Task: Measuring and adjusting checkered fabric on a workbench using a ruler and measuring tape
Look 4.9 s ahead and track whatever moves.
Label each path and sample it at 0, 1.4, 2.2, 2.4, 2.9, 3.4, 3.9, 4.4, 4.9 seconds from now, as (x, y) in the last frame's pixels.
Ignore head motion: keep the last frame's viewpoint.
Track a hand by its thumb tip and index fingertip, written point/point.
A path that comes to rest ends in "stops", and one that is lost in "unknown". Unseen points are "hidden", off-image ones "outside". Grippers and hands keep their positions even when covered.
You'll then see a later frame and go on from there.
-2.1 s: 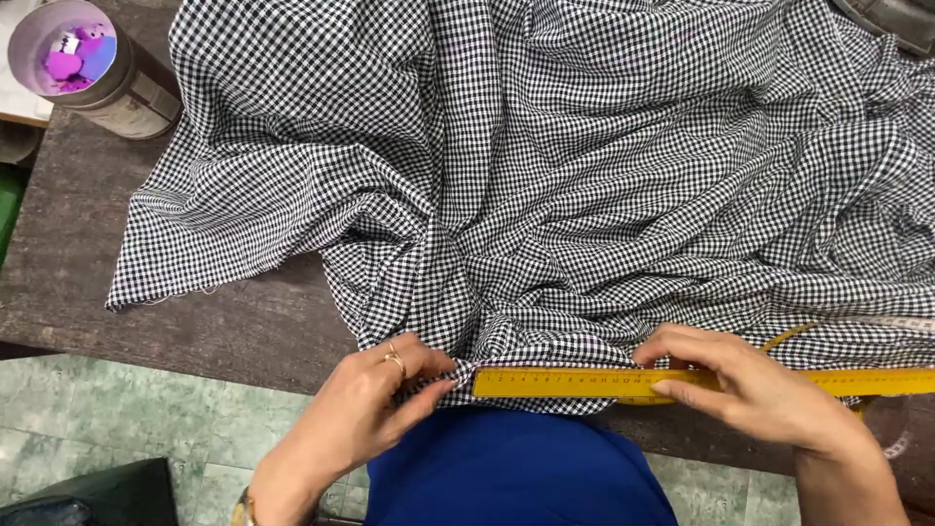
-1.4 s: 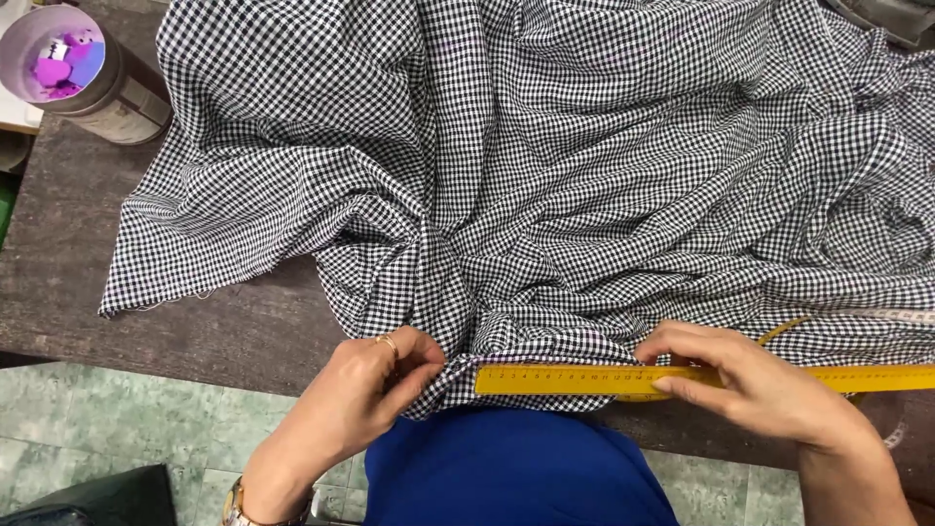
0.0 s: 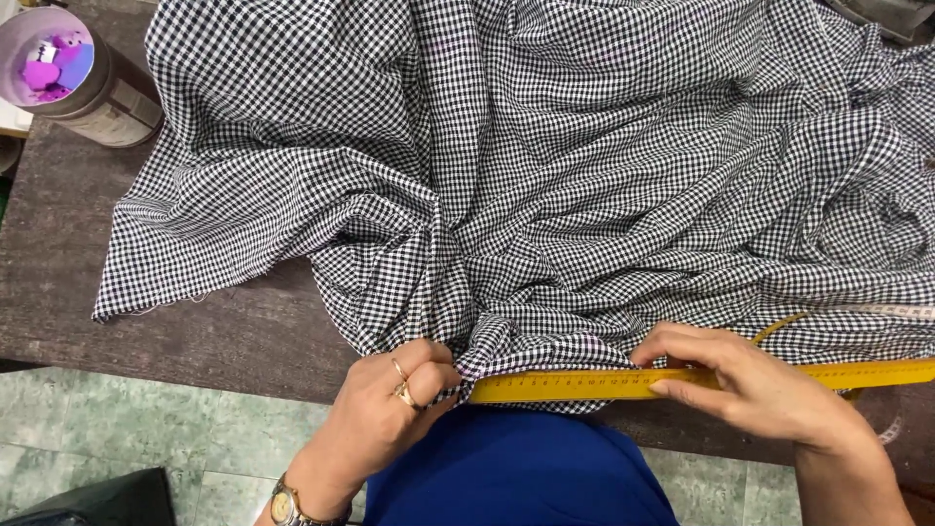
black-and-white checkered fabric: (519, 193) (520, 192) (523, 188) (524, 188) (525, 187) (532, 190) stops
yellow ruler: (698, 380) (701, 380) (704, 380) (705, 379) (707, 377) (706, 379) (701, 377) (691, 396) (681, 389)
left hand: (463, 382)/(450, 381) (450, 368)/(444, 387) (463, 385)/(478, 355) (483, 392)/(476, 359) (478, 374)/(474, 364) (468, 352)/(459, 361) (459, 352)/(458, 347) (453, 348)/(452, 341) (452, 345)/(452, 343)
right hand: (650, 387)/(622, 372) (652, 387)/(624, 373) (654, 387)/(626, 371) (653, 388)/(625, 369) (652, 389)/(626, 371) (651, 388)/(624, 373) (651, 386)/(627, 368) (642, 400)/(618, 376) (637, 400)/(600, 348)

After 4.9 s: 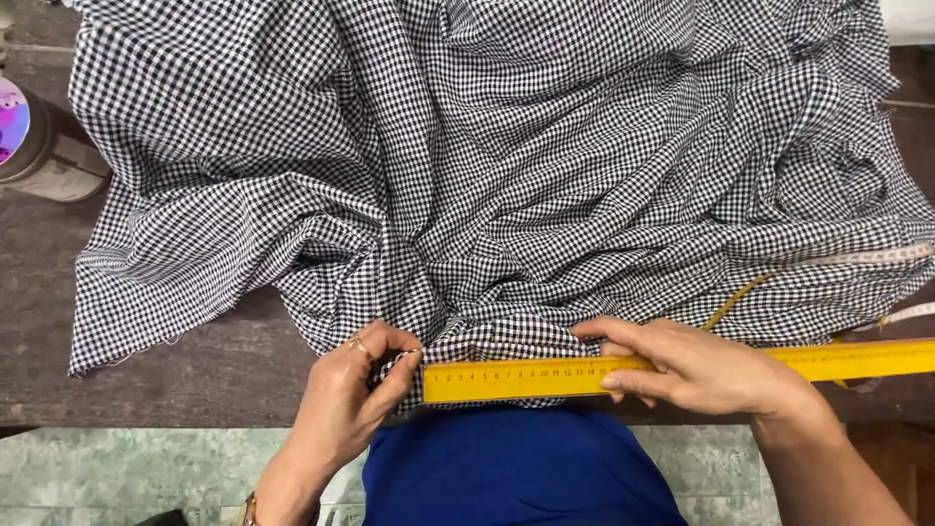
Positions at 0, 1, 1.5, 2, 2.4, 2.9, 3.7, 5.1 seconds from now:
black-and-white checkered fabric: (482, 193) (483, 194) (488, 193) (489, 192) (494, 194) (492, 193) (488, 190) (477, 149)
yellow ruler: (643, 368) (642, 363) (650, 371) (647, 367) (641, 367) (640, 365) (627, 345) (580, 177)
left hand: (414, 356)/(416, 353) (421, 369)/(417, 361) (415, 365)/(412, 366) (411, 366)/(409, 361) (411, 365)/(408, 360) (408, 362)/(406, 358) (403, 356)/(400, 353) (429, 342)/(429, 333)
right hand: (604, 384)/(567, 337) (600, 376)/(565, 343) (598, 385)/(583, 369) (605, 376)/(589, 362) (602, 370)/(587, 359) (604, 369)/(585, 359) (586, 355)/(565, 346) (611, 284)/(602, 276)

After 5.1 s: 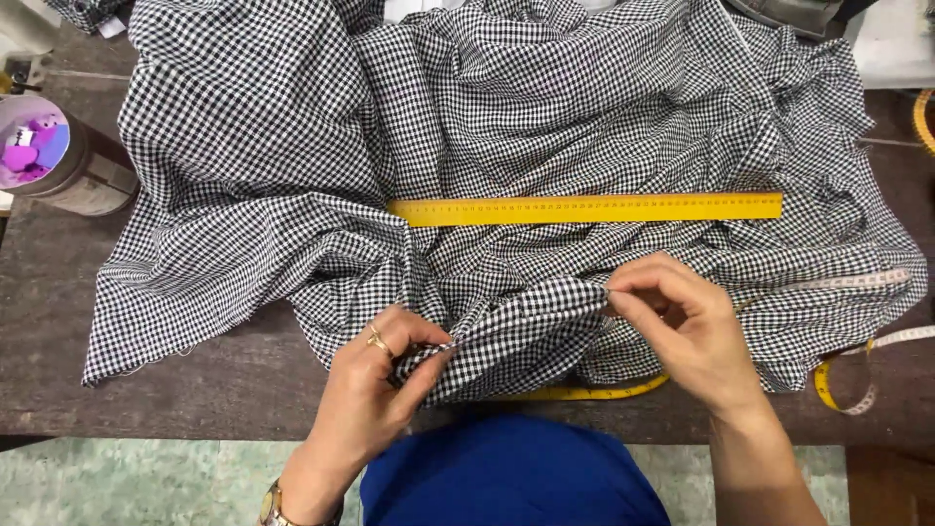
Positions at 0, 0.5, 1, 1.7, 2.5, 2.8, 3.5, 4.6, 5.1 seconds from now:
left hand: (447, 352)/(447, 344) (420, 392)/(436, 402) (423, 438)/(439, 440) (429, 357)/(445, 350) (437, 360)/(452, 335) (518, 284)/(496, 277) (459, 246)/(460, 268) (493, 398)/(476, 368) (472, 365)/(470, 366)
right hand: (614, 302)/(606, 295) (580, 334)/(567, 330) (560, 353)/(542, 305) (556, 219)/(547, 192) (544, 342)/(553, 342) (549, 336)/(565, 336) (607, 311)/(627, 318) (613, 303)/(631, 311) (611, 303)/(630, 314)

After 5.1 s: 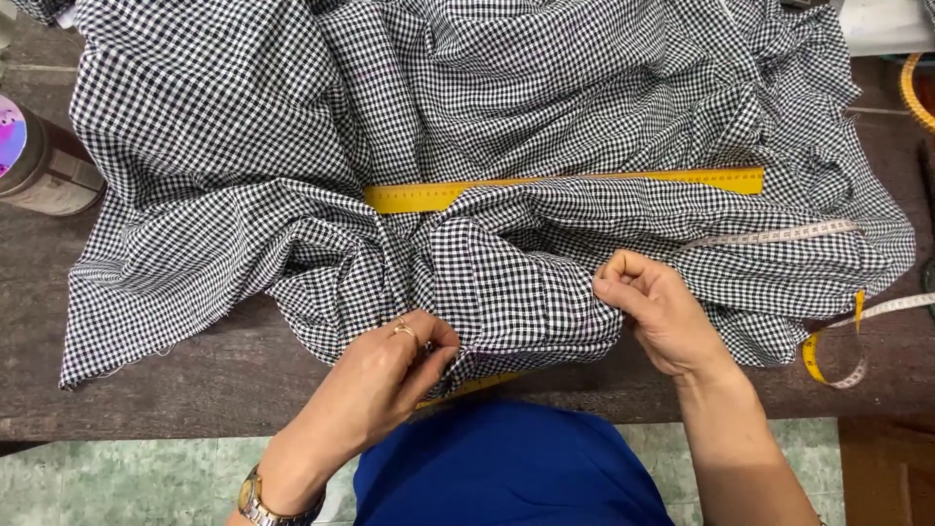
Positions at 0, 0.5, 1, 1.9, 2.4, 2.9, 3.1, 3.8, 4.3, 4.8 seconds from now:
left hand: (450, 354)/(448, 355) (467, 366)/(468, 352) (463, 373)/(481, 356) (469, 373)/(472, 361) (472, 369)/(462, 358) (470, 366)/(465, 349) (467, 361)/(465, 345) (423, 330)/(420, 321) (413, 332)/(407, 327) (399, 326)/(395, 319)
right hand: (592, 286)/(612, 295) (596, 286)/(613, 296) (599, 286)/(615, 294) (598, 281)/(615, 290) (598, 279)/(613, 287) (597, 281)/(610, 286) (596, 278)/(607, 282) (590, 296)/(580, 297) (584, 304)/(579, 300) (804, 251)/(798, 228)

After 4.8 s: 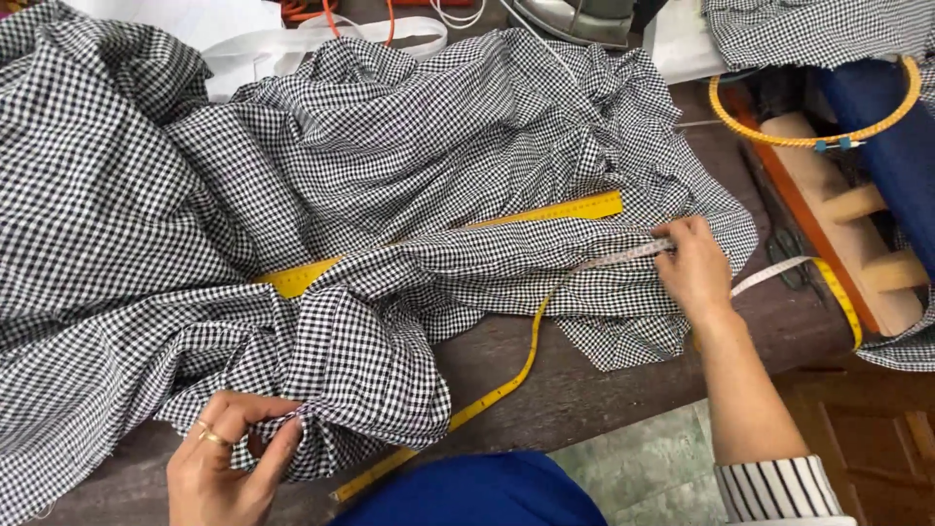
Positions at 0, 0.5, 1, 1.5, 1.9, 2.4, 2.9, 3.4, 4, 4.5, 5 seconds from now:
black-and-white checkered fabric: (343, 231) (344, 228) (346, 227) (348, 230) (343, 231) (336, 231) (341, 231) (345, 230) (338, 239) (318, 247) (312, 257)
yellow and white measuring tape: (654, 248) (697, 290) (722, 294) (696, 319) (766, 245) (730, 215) (656, 152) stops
left hand: (298, 419)/(292, 414) (300, 414)/(291, 407) (300, 416)/(294, 407) (297, 414)/(289, 409) (303, 411)/(299, 405) (293, 419)/(289, 414) (287, 417)/(282, 412) (270, 410)/(264, 398) (279, 408)/(277, 396) (264, 404)/(259, 396) (307, 313)/(306, 315)
right hand: (662, 254)/(653, 235) (645, 380)/(637, 383) (672, 318)/(665, 323) (658, 382)/(687, 324) (814, 250)/(800, 250) unknown

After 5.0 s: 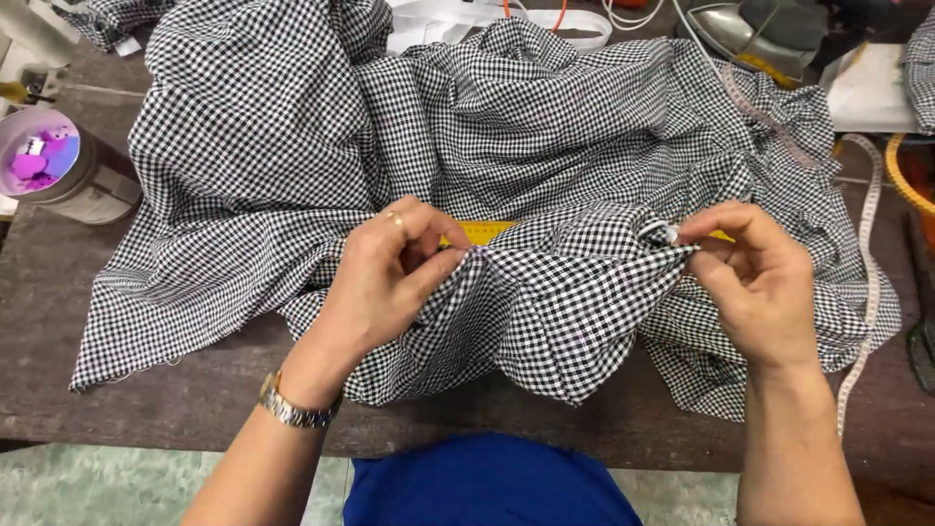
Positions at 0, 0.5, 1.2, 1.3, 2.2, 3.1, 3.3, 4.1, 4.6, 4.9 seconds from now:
black-and-white checkered fabric: (475, 205) (478, 206) (474, 205) (474, 204) (483, 208) (485, 205) (488, 206) (491, 207) stops
left hand: (461, 253)/(461, 253) (488, 271)/(493, 276) (501, 308)/(478, 306) (503, 328)/(480, 313) (365, 250)/(379, 266) (402, 259)/(411, 283) (415, 242)/(418, 262) (430, 272)/(429, 281) (455, 302)/(439, 287) (451, 264)/(440, 254)
right hand: (694, 255)/(685, 237) (680, 279)/(670, 269) (670, 278)/(664, 267) (669, 278)/(663, 266) (574, 313)/(572, 298) (876, 204)/(874, 174) (707, 182)/(718, 151) (562, 301)/(557, 315) (601, 289)/(598, 305) (629, 258)/(631, 282)

